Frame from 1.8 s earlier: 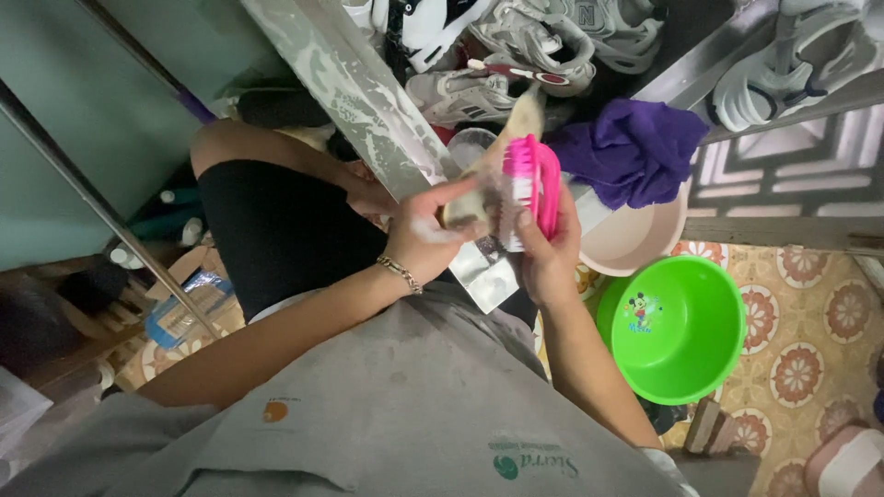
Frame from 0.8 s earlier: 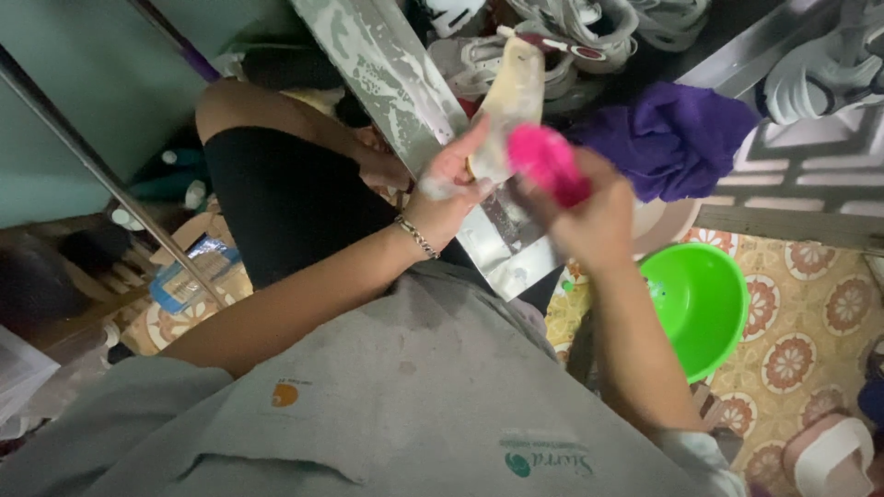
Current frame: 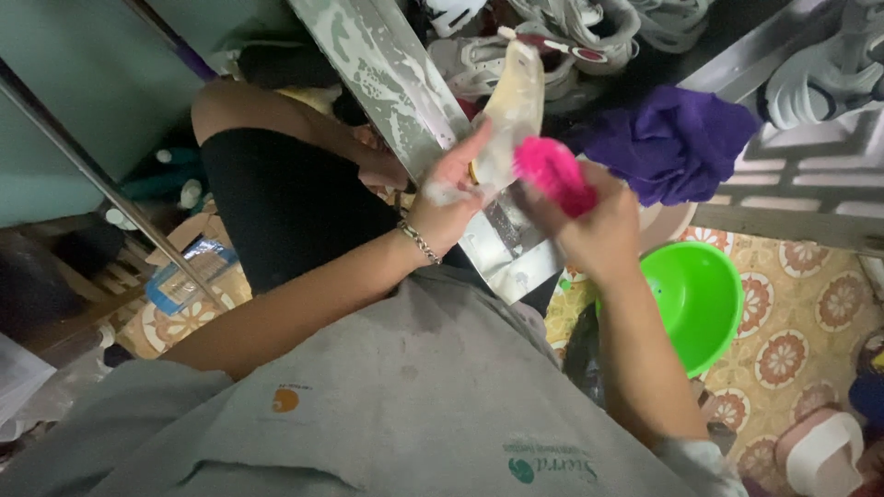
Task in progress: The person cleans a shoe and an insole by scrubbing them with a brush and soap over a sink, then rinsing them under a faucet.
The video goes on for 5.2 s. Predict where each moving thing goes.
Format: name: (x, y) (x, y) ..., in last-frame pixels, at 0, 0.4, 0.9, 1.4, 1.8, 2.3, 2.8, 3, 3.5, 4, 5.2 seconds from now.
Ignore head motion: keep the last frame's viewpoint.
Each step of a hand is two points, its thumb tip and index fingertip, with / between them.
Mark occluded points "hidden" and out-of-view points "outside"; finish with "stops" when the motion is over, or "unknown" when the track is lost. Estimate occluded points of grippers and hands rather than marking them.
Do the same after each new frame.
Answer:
cream shoe insole: (508, 117) (514, 124) (510, 126) (512, 135) (514, 130) (523, 136) (527, 141) (523, 152) (526, 161) (529, 169) (536, 155)
pink scrub brush: (554, 175) (514, 208) (513, 204) (510, 199) (550, 175) (548, 182) (539, 195) (526, 207) (515, 216) (509, 223) (539, 193)
left hand: (486, 189)/(483, 121) (488, 194)/(491, 127) (489, 168)/(489, 122) (492, 186)/(493, 133) (495, 196)/(493, 136) (491, 204)/(494, 149) (490, 215)/(505, 159) (493, 211)/(503, 170) (490, 223)/(507, 160) (501, 225)/(504, 168) (498, 224)/(503, 155)
right hand: (525, 203)/(545, 190) (500, 218)/(516, 205) (504, 219)/(522, 195) (496, 215)/(513, 195) (520, 204)/(538, 188) (524, 210)/(542, 192) (513, 220)/(531, 203) (514, 226)/(529, 206) (523, 230)/(519, 201) (516, 232)/(510, 203) (531, 225)/(540, 203)

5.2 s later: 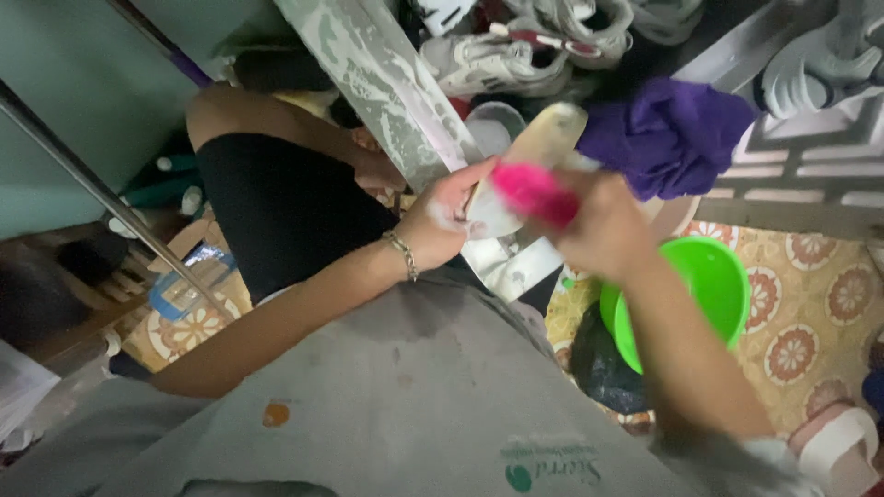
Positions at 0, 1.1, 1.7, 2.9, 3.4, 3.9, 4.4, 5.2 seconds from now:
cream shoe insole: (530, 156) (529, 161) (530, 155) (452, 125) (380, 92) (396, 95) (495, 124) (484, 118)
pink scrub brush: (533, 195) (511, 211) (551, 191) (540, 138) (507, 128) (513, 86) (510, 171) (493, 183)
left hand: (495, 226)/(497, 157) (488, 232)/(500, 180) (487, 228)/(495, 184) (450, 102)/(431, 81) (339, 147)/(309, 105) (384, 180)/(370, 108) (478, 182)/(473, 107) (466, 201)/(482, 109)
right hand: (527, 227)/(535, 204) (504, 224)/(519, 213) (512, 219)/(538, 210) (506, 195)/(525, 158) (516, 146)/(526, 139) (504, 120)/(527, 98) (488, 194)/(511, 167) (482, 199)/(499, 182)

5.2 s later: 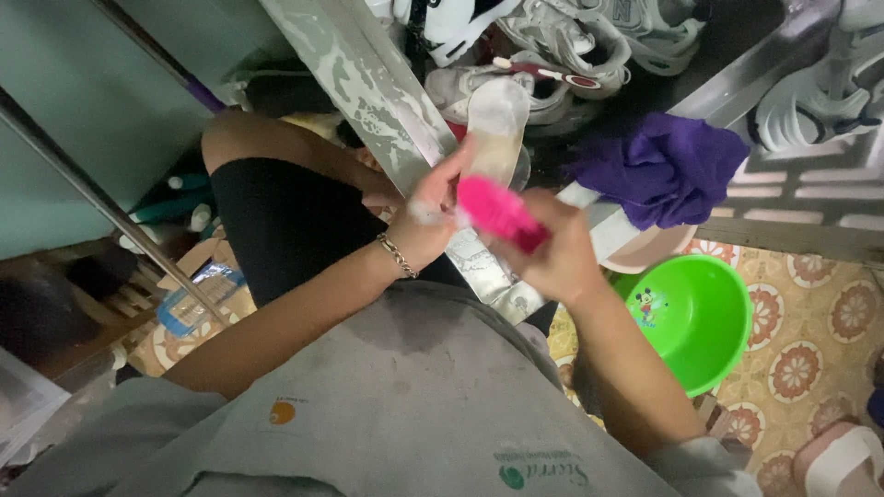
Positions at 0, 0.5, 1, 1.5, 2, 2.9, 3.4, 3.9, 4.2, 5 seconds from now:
cream shoe insole: (492, 149) (498, 153) (500, 152) (500, 166) (493, 168) (501, 205) (475, 235) (491, 233) stops
pink scrub brush: (500, 214) (508, 212) (524, 196) (534, 204) (536, 207) (471, 249) (524, 214) (560, 212) (559, 220) (556, 240)
left hand: (473, 228)/(490, 140) (456, 239)/(473, 144) (473, 249)/(488, 163) (477, 191)/(492, 179) (472, 254)/(483, 173) (445, 249)/(441, 205) (437, 248)/(436, 216) (449, 248)/(457, 217) (439, 246)/(452, 222) (447, 250)/(453, 225)
right hand: (489, 229)/(506, 213) (496, 237)/(507, 215) (501, 238)/(514, 207) (512, 241)/(519, 214) (510, 243)/(521, 216) (476, 263)/(479, 238) (510, 240)/(516, 215) (519, 243)/(543, 236) (517, 244)/(543, 245) (529, 263)/(554, 252)

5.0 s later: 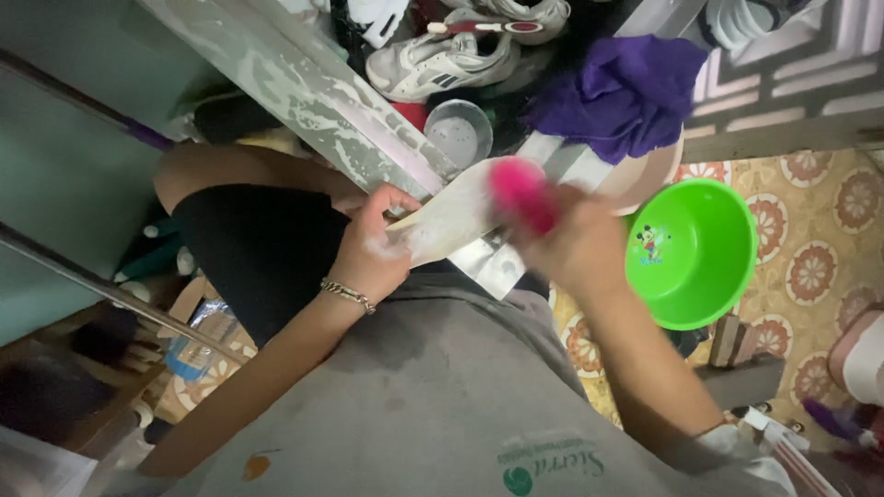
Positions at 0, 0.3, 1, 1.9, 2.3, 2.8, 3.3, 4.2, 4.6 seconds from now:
pink scrub brush: (522, 196) (495, 221) (524, 206) (554, 173) (523, 209) (521, 214) (506, 201) (477, 201) (488, 205)
right hand: (501, 226)/(523, 209) (501, 236)/(522, 214) (530, 229)/(529, 196) (549, 209)/(543, 177) (532, 229)/(528, 194) (544, 216)/(547, 191) (518, 218)/(528, 183) (466, 226)/(483, 198) (477, 231)/(492, 205)

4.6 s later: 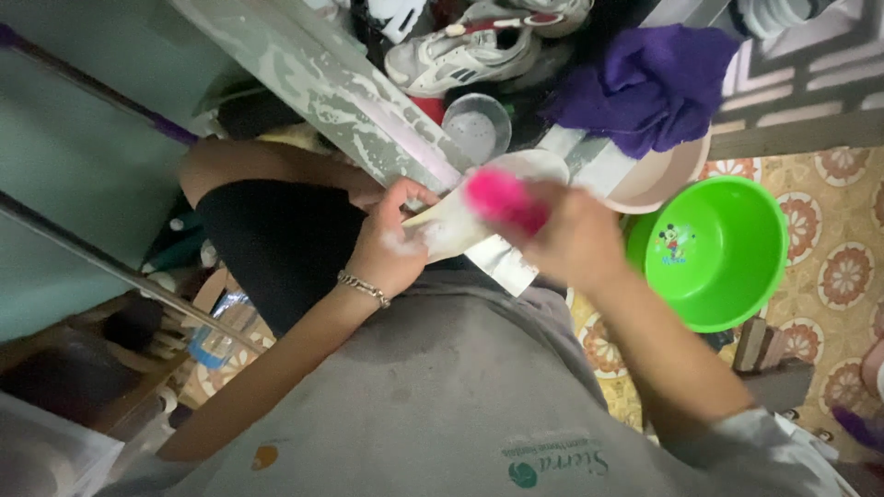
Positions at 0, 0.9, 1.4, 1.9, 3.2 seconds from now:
cream shoe insole: (470, 211) (487, 194) (390, 135) (388, 132) (356, 129)
pink scrub brush: (504, 202) (483, 219) (565, 56) hidden (511, 79)
left hand: (430, 226)/(434, 198) (435, 224)/(433, 200) (350, 193)/(340, 167) (374, 200)/(323, 156) (306, 178)/(251, 119)
right hand: (493, 228)/(508, 201) (475, 249)/(487, 218) (543, 71)/(565, 39) (452, 141)/(447, 93) (513, 81)/(529, 39)

